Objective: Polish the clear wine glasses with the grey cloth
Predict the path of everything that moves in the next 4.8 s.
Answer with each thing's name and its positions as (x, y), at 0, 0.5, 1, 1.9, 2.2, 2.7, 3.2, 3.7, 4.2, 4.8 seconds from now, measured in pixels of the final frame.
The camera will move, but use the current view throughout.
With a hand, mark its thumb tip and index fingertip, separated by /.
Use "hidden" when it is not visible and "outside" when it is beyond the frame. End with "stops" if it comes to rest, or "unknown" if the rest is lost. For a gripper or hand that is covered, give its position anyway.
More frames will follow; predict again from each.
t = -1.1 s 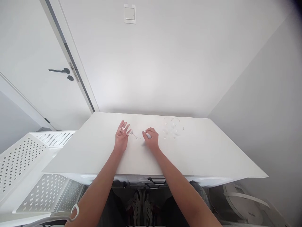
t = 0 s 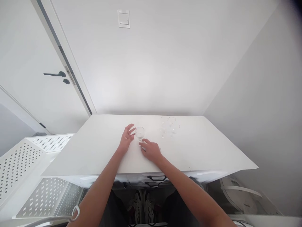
grey cloth: (144, 149) (181, 153) (180, 152) (180, 154) (186, 153) (200, 154) (199, 144) (191, 143) (189, 149) (186, 146)
clear wine glass: (140, 134) (182, 139) (180, 136) (180, 136) (180, 136) (180, 136) (180, 136) (180, 136) (179, 137) (175, 136)
left hand: (134, 134)/(133, 127) (138, 136)/(130, 142) (141, 145)/(131, 147) (138, 145)/(128, 144) (138, 148)/(128, 145) (139, 149)/(129, 146) (141, 151)/(130, 150) (145, 138)/(141, 141) (162, 137)/(162, 130) (163, 136)/(165, 132)
right hand: (143, 148)/(139, 145) (179, 151)/(175, 148) (179, 151)/(175, 146) (180, 152)/(176, 148) (182, 149)/(186, 158) (194, 144)/(198, 152) (196, 133)/(198, 139) (187, 138)/(185, 138) (180, 146)/(174, 138) (174, 144)/(168, 138)

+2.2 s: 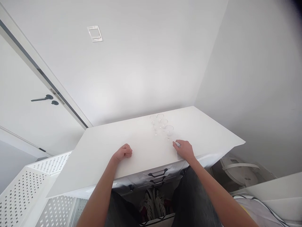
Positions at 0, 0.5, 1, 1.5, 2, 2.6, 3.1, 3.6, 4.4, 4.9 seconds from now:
grey cloth: (178, 144) (189, 143) (188, 134) (180, 134) (180, 141) (177, 139) (176, 140) (156, 147) (126, 153) (121, 154)
clear wine glass: (169, 131) (169, 131) (169, 131) (169, 131) (169, 131) (166, 131) (165, 132) (143, 139) (111, 145) (105, 147)
clear wine glass: (156, 126) (156, 126) (156, 126) (156, 126) (154, 127) (154, 127) (142, 130) (117, 140) (92, 148) (92, 148)
clear wine glass: (154, 119) (154, 119) (154, 119) (154, 119) (153, 119) (153, 119) (141, 123) (116, 131) (91, 139) (90, 139)
clear wine glass: (164, 124) (164, 124) (164, 124) (164, 124) (164, 124) (163, 124) (163, 125) (141, 132) (112, 137) (106, 138)
clear wine glass: (160, 118) (160, 118) (160, 118) (160, 118) (161, 118) (160, 118) (159, 118) (139, 125) (111, 129) (105, 131)
left hand: (132, 150)/(123, 150) (133, 151)/(124, 151) (135, 152)/(126, 154) (138, 140)/(135, 144) (155, 135)/(154, 128) (156, 134)/(157, 130) (144, 138)/(147, 133) (121, 147)/(123, 140) (96, 156)/(100, 147) (95, 155)/(99, 148)
right hand: (174, 142)/(178, 149) (182, 135)/(188, 141) (183, 124)/(187, 129) (176, 130)/(174, 131) (171, 140)/(166, 134) (167, 139)/(161, 135) (164, 140)/(159, 135) (143, 148)/(139, 144) (112, 153)/(110, 149) (107, 154)/(105, 151)

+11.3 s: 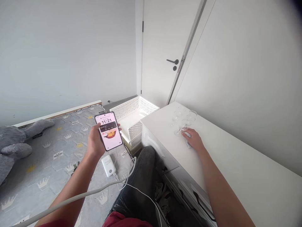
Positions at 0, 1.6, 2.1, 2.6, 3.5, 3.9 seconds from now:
grey cloth: (189, 143) (191, 140) (192, 142) (193, 143) (209, 148) (210, 151)
clear wine glass: (180, 127) (180, 127) (180, 127) (180, 127) (209, 131) (210, 130)
right hand: (183, 133)/(182, 132) (184, 131)/(183, 129) (183, 132)/(182, 129) (186, 134)/(186, 130) (206, 144)/(203, 139) (206, 144)/(203, 139)

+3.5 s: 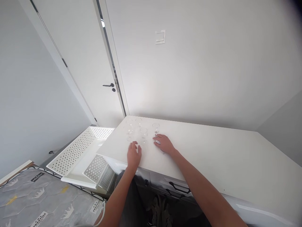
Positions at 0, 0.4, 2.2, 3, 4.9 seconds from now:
grey cloth: (159, 143) (160, 146) (185, 142) (185, 132) (191, 132)
clear wine glass: (156, 129) (155, 129) (161, 134) stops
left hand: (139, 146)/(138, 143) (150, 146)/(151, 139) (181, 145)/(178, 137) (174, 142)/(171, 142) (155, 141)/(154, 138)
right hand: (155, 142)/(153, 139) (155, 142)/(153, 139) (187, 130)/(180, 132) (188, 133)/(186, 130) (200, 131)/(195, 129)

